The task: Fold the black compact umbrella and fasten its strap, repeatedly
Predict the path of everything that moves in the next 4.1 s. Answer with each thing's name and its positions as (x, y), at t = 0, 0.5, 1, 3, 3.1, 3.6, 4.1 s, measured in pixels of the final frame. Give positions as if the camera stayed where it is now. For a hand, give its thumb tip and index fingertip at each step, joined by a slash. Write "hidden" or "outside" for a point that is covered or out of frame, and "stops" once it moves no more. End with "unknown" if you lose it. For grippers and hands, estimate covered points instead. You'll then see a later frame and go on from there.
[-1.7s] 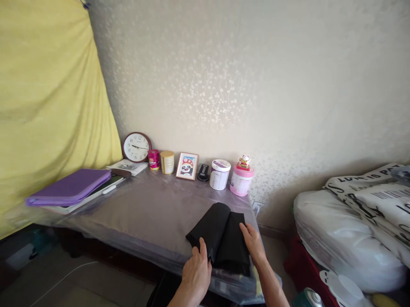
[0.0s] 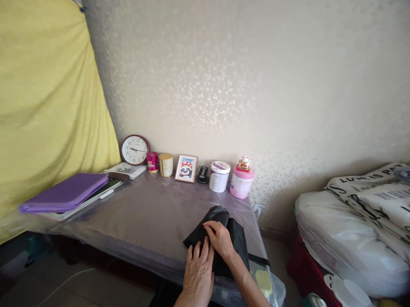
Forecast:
black compact umbrella: (217, 240) (216, 240) (215, 236) (228, 240) (229, 241) (229, 243) (227, 241)
left hand: (208, 272)/(214, 244) (204, 276)/(210, 241) (198, 260)/(208, 240) (210, 274)/(208, 236) (210, 274)/(208, 236) (212, 275)/(208, 239) (212, 277)/(209, 241)
right hand: (208, 226)/(203, 226) (217, 216)/(212, 213) (217, 221)/(211, 218) unknown

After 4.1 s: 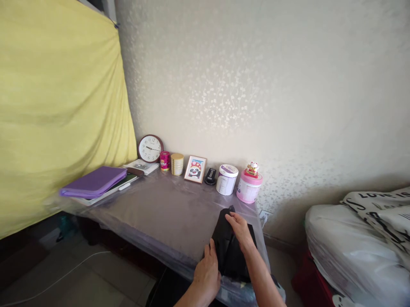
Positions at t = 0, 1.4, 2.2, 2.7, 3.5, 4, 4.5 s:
left hand: (213, 274)/(212, 241) (213, 262)/(221, 245) (209, 269)/(221, 244) (207, 269)/(221, 244) (210, 269)/(217, 248) (210, 274)/(214, 245) (209, 272)/(215, 241)
right hand: (226, 215)/(225, 215) (216, 229)/(211, 232) (246, 218)/(244, 217) (249, 241)/(250, 241) (222, 217)/(220, 217) (218, 219)/(217, 217) (214, 225)/(211, 224)

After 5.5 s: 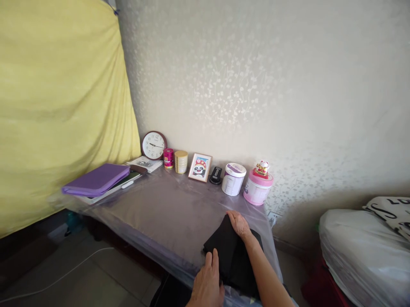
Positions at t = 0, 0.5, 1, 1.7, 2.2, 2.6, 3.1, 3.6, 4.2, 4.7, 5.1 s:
left hand: (213, 285)/(214, 250) (216, 283)/(215, 250) (218, 283)/(214, 250) (216, 283)/(213, 250) (216, 283)/(211, 256) (226, 281)/(229, 251) (216, 277)/(224, 249) (210, 282)/(219, 248) (209, 277)/(217, 249) (213, 277)/(218, 246) (213, 276)/(215, 245)
right hand: (229, 213)/(225, 215) (265, 242)/(261, 244) (259, 251)/(256, 252) (232, 223)/(229, 221) (222, 224)/(222, 220) (220, 229)/(217, 227) (225, 236)/(219, 232) (232, 213)/(228, 211) (228, 222)/(222, 219) (237, 233)/(233, 225) (264, 244)/(259, 243)

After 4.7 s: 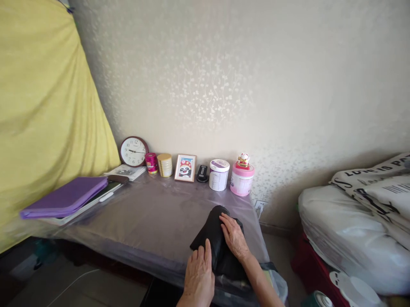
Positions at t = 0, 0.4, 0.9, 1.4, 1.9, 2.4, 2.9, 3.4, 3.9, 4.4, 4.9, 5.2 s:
left hand: (205, 271)/(208, 240) (205, 269)/(205, 240) (204, 268)/(204, 239) (204, 269)/(204, 239) (205, 271)/(205, 239) (205, 271)/(206, 242) (219, 266)/(204, 242) (209, 255)/(204, 244) (210, 259)/(209, 243) (208, 271)/(210, 242) (203, 283)/(208, 241) (203, 283)/(207, 241)
right hand: (225, 224)/(221, 217) (251, 229)/(247, 230) (241, 224)/(240, 232) (240, 220)/(238, 227) (225, 210)/(223, 211) (215, 209)/(219, 205) (214, 212)/(218, 207) (212, 214)/(213, 210) (206, 227)/(200, 225) (209, 237)/(201, 235) (211, 211)/(207, 214) (226, 207)/(223, 206)

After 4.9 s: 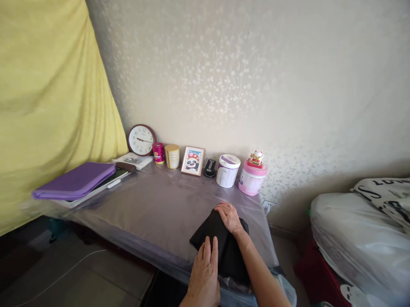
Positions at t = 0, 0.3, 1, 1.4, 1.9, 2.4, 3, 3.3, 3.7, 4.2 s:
left hand: (208, 284)/(214, 240) (208, 284)/(214, 241) (207, 279)/(212, 239) (207, 279)/(212, 239) (206, 280)/(212, 239) (207, 281)/(212, 239) (210, 281)/(213, 247) (207, 275)/(206, 246) (214, 273)/(220, 241) (210, 275)/(213, 242)
right hand: (219, 209)/(214, 212) (235, 206)/(231, 205) (249, 225)/(246, 233) (249, 226)/(247, 234) (248, 225)/(249, 236) (233, 211)/(231, 216) (221, 208)/(224, 206) (215, 211)/(217, 207) (211, 217)/(208, 214) (215, 234)/(208, 230)

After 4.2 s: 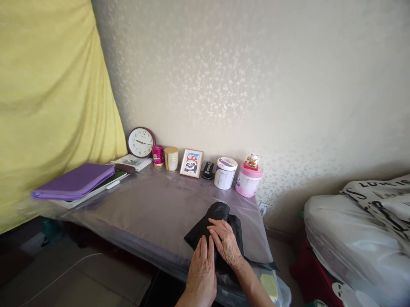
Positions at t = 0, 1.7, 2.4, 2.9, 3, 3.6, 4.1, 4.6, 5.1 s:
left hand: (208, 272)/(211, 240) (206, 271)/(207, 235) (206, 269)/(206, 235) (207, 266)/(205, 233) (207, 266)/(205, 233) (207, 271)/(207, 235) (207, 267)/(206, 234) (205, 271)/(206, 235) (206, 275)/(207, 237)
right hand: (213, 232)/(206, 229) (241, 223)/(241, 228) (239, 232)/(241, 226) (227, 248)/(219, 243) (225, 257)/(217, 255) (247, 232)/(243, 233) (243, 228)/(242, 234) (240, 219)/(238, 224) (220, 207)/(221, 208)

